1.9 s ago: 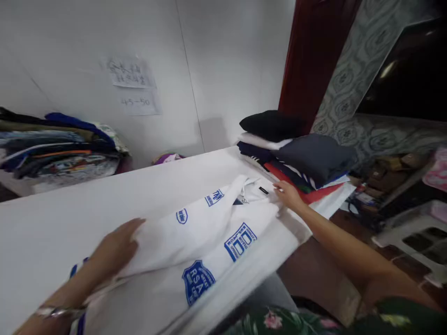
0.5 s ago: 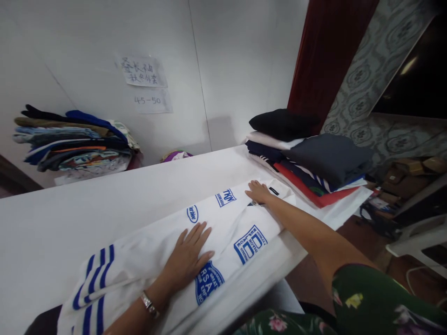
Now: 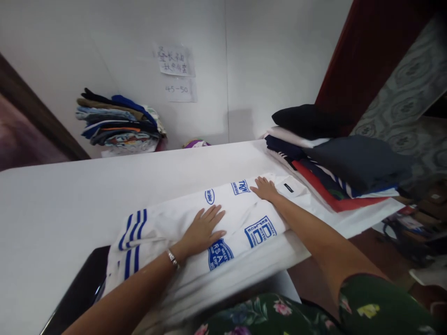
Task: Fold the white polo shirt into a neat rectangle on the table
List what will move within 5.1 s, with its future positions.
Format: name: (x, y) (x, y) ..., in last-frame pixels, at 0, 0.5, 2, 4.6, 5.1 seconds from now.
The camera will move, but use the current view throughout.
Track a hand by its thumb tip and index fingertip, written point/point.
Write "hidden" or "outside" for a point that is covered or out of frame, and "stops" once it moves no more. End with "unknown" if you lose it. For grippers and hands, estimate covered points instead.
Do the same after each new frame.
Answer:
white polo shirt with blue stripes: (203, 228) (229, 225) (215, 230) (250, 210) (262, 206)
left hand: (223, 232)/(224, 214) (189, 220)/(185, 210) (123, 250)/(114, 252) unknown
right hand: (251, 188)/(254, 181) (243, 207)/(240, 196) (220, 228)/(213, 214) (226, 188)/(212, 194) unknown

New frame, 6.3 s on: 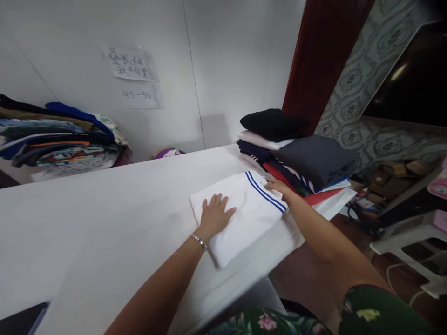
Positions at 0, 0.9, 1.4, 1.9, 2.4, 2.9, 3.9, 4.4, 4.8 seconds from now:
white polo shirt with blue stripes: (237, 216) (237, 218) (236, 218) (238, 215) (210, 212) (204, 217) (202, 216) (204, 217) (201, 221)
left hand: (233, 208)/(227, 198) (230, 200)/(224, 193) (228, 202)/(222, 195) (206, 197)/(196, 196) (179, 201)/(170, 196) (162, 216)/(154, 208) (167, 267)/(188, 241) (170, 275)/(190, 242) (165, 228)/(165, 215)
right hand: (265, 187)/(262, 179) (261, 189)/(258, 186) (246, 188)/(246, 180) (251, 187)/(251, 178) (240, 195)/(242, 181) (246, 186)/(247, 179) (257, 219)/(239, 208) (217, 226)/(214, 212) (214, 196)/(213, 188)

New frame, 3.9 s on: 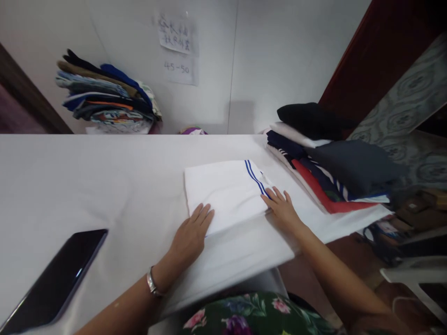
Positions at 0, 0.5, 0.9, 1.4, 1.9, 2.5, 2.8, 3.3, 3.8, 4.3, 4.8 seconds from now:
white polo shirt with blue stripes: (227, 194) (229, 196) (226, 198) (226, 202) (228, 207) (228, 207) (229, 206) (230, 202) (230, 202) stops
left hand: (193, 229)/(212, 213) (195, 236)/(213, 214) (198, 195)/(196, 185) (191, 168)/(192, 171) (191, 173)/(193, 177) (189, 171)/(191, 174) (191, 173)/(191, 176) (191, 174)/(192, 176) (192, 173)/(192, 177) (207, 174)/(206, 169) (218, 184)/(216, 179)
right hand: (278, 210)/(261, 196) (239, 206)/(237, 193) (240, 179)/(239, 171) (235, 161)/(236, 168) (234, 165)/(234, 165) (229, 163)/(234, 169) (231, 162)/(235, 161) (240, 172)/(241, 166) (245, 184)/(245, 178) (253, 183)/(252, 178) (262, 188)/(261, 182)

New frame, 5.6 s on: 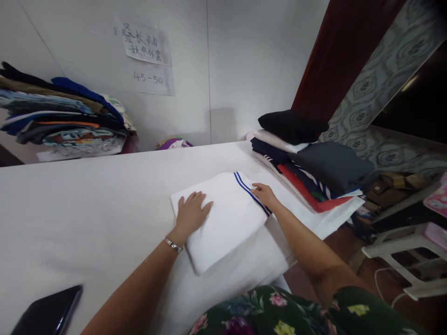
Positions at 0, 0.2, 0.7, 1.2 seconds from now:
right hand: (252, 189)/(252, 185) (254, 192)/(252, 187) (247, 184)/(247, 181) (245, 178)/(246, 175)

